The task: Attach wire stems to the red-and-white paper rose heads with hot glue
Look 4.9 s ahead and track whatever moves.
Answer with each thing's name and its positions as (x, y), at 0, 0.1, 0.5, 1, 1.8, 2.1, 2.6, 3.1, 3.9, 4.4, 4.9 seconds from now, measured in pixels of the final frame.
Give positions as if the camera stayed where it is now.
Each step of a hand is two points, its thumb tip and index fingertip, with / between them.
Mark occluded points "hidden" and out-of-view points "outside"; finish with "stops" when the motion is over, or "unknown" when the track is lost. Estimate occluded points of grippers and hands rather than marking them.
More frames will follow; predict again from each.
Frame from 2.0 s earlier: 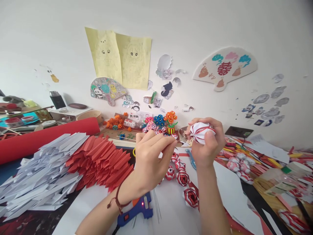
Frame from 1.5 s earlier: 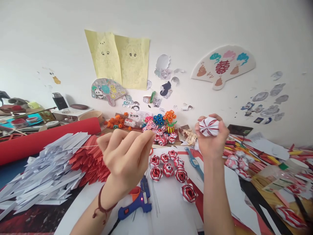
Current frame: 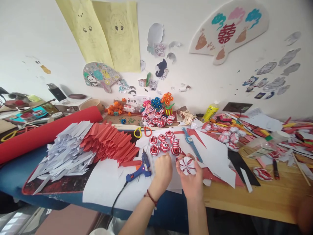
red-and-white paper rose head: (187, 166) (187, 167) (185, 171) (170, 162) (168, 163) (168, 160) (167, 161) (167, 160) (163, 155) (161, 157) (165, 155)
thin wire stem: hidden hidden hidden (163, 164) (159, 163) (160, 160) (159, 160) (159, 160) (157, 155) stops
left hand: (166, 159)/(168, 161) (167, 158)/(169, 159) (166, 158)/(169, 157) (162, 167)/(165, 165) (157, 168)/(162, 164) (157, 166)/(161, 164) (157, 163)/(160, 168) (157, 161)/(159, 165) (156, 159)/(155, 168) (152, 160)/(152, 168) (154, 157)/(158, 160)
right hand: (195, 159)/(189, 156) (194, 160)/(188, 157) (192, 164)/(185, 161) (174, 158)/(171, 155) (171, 160)/(167, 156) (166, 164)/(166, 150) (162, 169)/(164, 152) (166, 157)/(162, 153) (160, 153)/(159, 148) (157, 154)/(156, 154) (165, 148)/(158, 156)

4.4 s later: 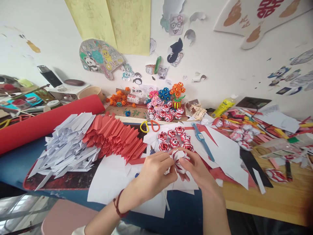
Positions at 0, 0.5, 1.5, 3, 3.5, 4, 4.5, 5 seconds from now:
red-and-white paper rose head: (180, 161) (186, 160) (227, 162) (211, 164) (208, 159) (210, 167) (177, 162) (176, 163)
thin wire stem: (172, 158) (175, 161) (179, 172) (178, 169) (179, 162) (178, 167) (168, 173) (165, 165)
left hand: (170, 164)/(172, 175) (174, 162)/(179, 166) (195, 202)/(198, 204) (192, 197)/(189, 198) (176, 172)/(175, 172) (169, 175)/(173, 175) (169, 174)/(169, 177) (169, 177)/(167, 179)
right hand: (176, 158)/(171, 156) (187, 151)/(175, 159) (242, 155)/(210, 154) (219, 161)/(201, 157) (213, 159)/(203, 150) (206, 167)/(208, 157) (174, 165)/(173, 156) (171, 166)/(168, 158)

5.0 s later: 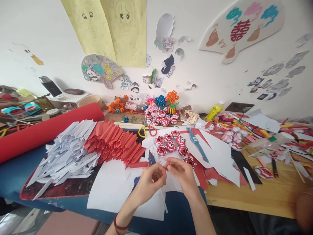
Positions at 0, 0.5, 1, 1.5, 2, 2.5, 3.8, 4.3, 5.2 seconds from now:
thin wire stem: (163, 165) (168, 167) (171, 165) (173, 165) (177, 164) (180, 165) (171, 171) (173, 162) (172, 156)
left hand: (166, 176)/(165, 178) (169, 173)/(168, 178) (169, 173)/(170, 181) (170, 175)/(171, 183) (170, 177)/(171, 187) (170, 181)/(172, 191) (163, 182)/(164, 188) (158, 177)/(162, 180) (154, 168)/(158, 166)
right hand: (168, 165)/(165, 159) (168, 162)/(167, 159) (172, 160)/(171, 158) (176, 156)/(175, 154) (182, 153)/(181, 151) (187, 150)/(187, 149) (179, 156)/(174, 163) (187, 150)/(183, 155) (191, 148)/(187, 151)

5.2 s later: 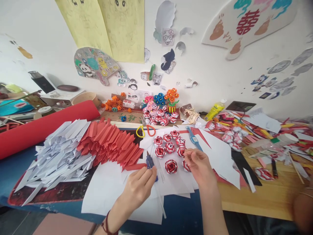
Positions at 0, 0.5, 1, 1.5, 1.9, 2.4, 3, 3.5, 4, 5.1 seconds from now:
red-and-white paper rose head: (171, 166) (171, 166) (171, 166) (171, 166) (171, 166) (171, 166) (171, 166) (171, 166) (171, 166) (176, 154)
thin wire stem: (171, 160) (171, 155) (169, 156) (170, 157) (171, 157) (172, 156) (168, 167) (192, 180) hidden hidden
blue hot glue gun: (150, 166) (150, 166) (150, 166) (150, 166) (150, 166) (150, 166) (150, 166) (150, 166) (150, 166) (139, 161)
left hand: (152, 173)/(156, 170) (153, 166)/(156, 163) (150, 168)/(156, 166) (149, 169)/(156, 168) (150, 168)/(156, 167) (153, 168)/(158, 167) (158, 176)/(161, 178) (144, 171)/(147, 168) (144, 181)/(140, 168) (136, 171)/(137, 182)
right hand: (192, 152)/(188, 155) (192, 148)/(187, 151) (189, 146)/(186, 150) (191, 147)/(188, 152) (192, 148)/(189, 153) (197, 153)/(188, 148) (176, 161)/(173, 159) (197, 166)/(192, 162) (171, 167)/(178, 157) (185, 152)/(175, 153)

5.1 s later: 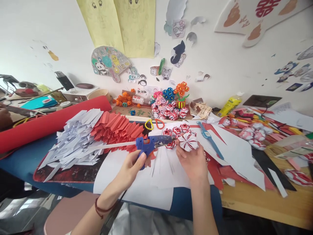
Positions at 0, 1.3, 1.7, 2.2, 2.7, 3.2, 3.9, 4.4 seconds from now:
red-and-white paper rose head: (187, 141) (171, 143) stops
left hand: (145, 153)/(146, 165) (146, 147)/(137, 169) (146, 147)/(137, 166) (145, 149)/(137, 165) (146, 149)/(140, 165) (147, 149)/(136, 166) stops
right hand: (197, 138)/(187, 140) (178, 140)/(170, 142) (176, 142)/(172, 145) (176, 141)/(172, 141) (176, 142)/(172, 141) stops

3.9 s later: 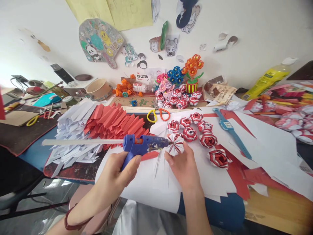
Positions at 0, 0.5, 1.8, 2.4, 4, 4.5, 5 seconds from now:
blue hot glue gun: (138, 146) (137, 146) (138, 148) (138, 148) (140, 154) (141, 159) hidden
left hand: (140, 156)/(126, 176) (139, 156)/(125, 177) (140, 159)/(124, 178) (140, 159)/(127, 178) (141, 164)/(128, 181) (140, 167)/(132, 180) unknown

